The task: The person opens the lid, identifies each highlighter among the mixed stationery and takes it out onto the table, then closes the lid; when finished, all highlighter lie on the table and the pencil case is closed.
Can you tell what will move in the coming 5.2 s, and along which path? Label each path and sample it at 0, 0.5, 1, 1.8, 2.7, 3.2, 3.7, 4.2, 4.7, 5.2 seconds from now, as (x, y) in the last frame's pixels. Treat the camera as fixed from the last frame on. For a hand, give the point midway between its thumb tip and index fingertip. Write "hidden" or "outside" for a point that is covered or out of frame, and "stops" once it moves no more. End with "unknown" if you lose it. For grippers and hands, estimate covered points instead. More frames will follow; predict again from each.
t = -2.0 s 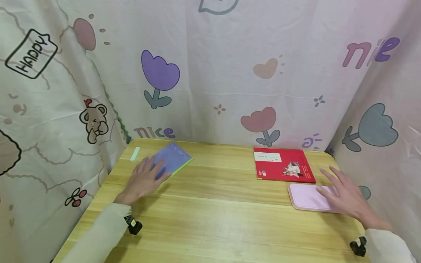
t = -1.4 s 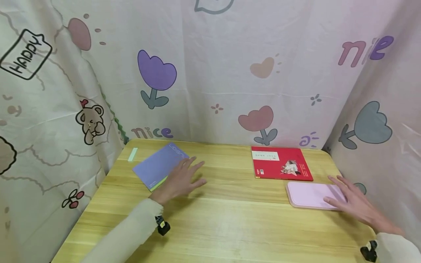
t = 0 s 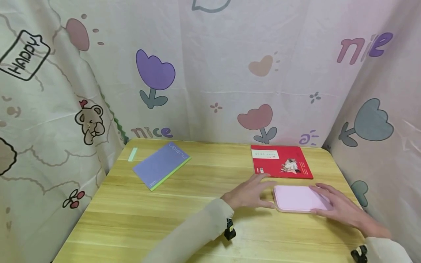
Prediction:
pink pencil case: (302, 199) (292, 202) (279, 203) (241, 195) (221, 174) (220, 169) stops
left hand: (274, 198) (269, 206) (259, 209) (218, 200) (199, 176) (200, 171) (203, 171) stops
right hand: (309, 201) (299, 204) (285, 205) (254, 201) (231, 177) (230, 172) (227, 171) stops

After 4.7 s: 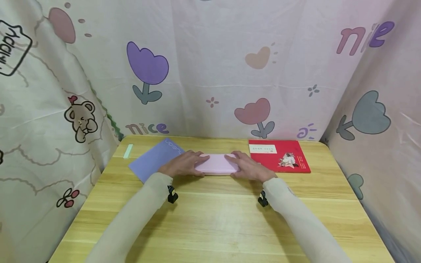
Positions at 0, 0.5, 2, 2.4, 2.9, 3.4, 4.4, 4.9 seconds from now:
left hand: (202, 168) (202, 165) (194, 157) (194, 157) (195, 159) stops
right hand: (224, 167) (224, 166) (232, 143) (238, 148) (227, 163) (221, 163) (215, 162) (218, 160)

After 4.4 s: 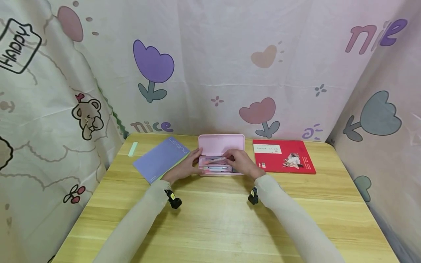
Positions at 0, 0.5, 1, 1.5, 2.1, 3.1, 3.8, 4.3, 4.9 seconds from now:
orange highlighter: (216, 161) (218, 159) (229, 164) (233, 179) (232, 186) stops
right hand: (219, 161) (223, 159) (237, 165) (242, 182) (240, 189) (241, 191) (239, 176) (229, 162) (222, 163)

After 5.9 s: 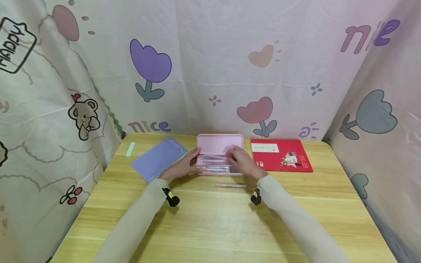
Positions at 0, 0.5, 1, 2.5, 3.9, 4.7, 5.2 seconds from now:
pink-purple highlighter: (215, 156) (222, 168) (230, 189) (230, 194) stops
right hand: (221, 160) (229, 174) (235, 192) (235, 197) (236, 198) (235, 198) (236, 176)

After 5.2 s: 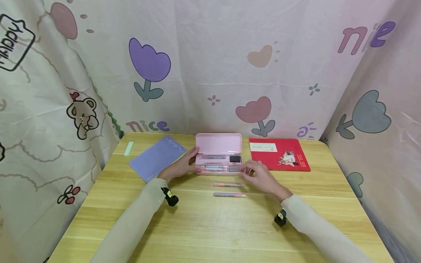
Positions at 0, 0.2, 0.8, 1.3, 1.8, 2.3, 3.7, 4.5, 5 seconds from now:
gray-purple highlighter: (214, 157) (214, 157) (214, 157) (214, 157) (215, 157) (214, 157) (232, 177) (230, 204) (230, 206)
right hand: (235, 175) (231, 165) (222, 157) (221, 159) (221, 160) (218, 161) (239, 180) (240, 207) (239, 209)

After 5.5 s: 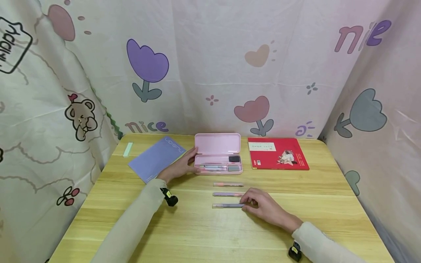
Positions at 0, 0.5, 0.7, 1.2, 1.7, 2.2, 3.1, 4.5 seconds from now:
peach highlighter: hidden hidden hidden hidden hidden hidden (215, 165) (264, 185)
right hand: (237, 209) (238, 199) (236, 186) (219, 172) (217, 173) (217, 174) (218, 169) (271, 188)

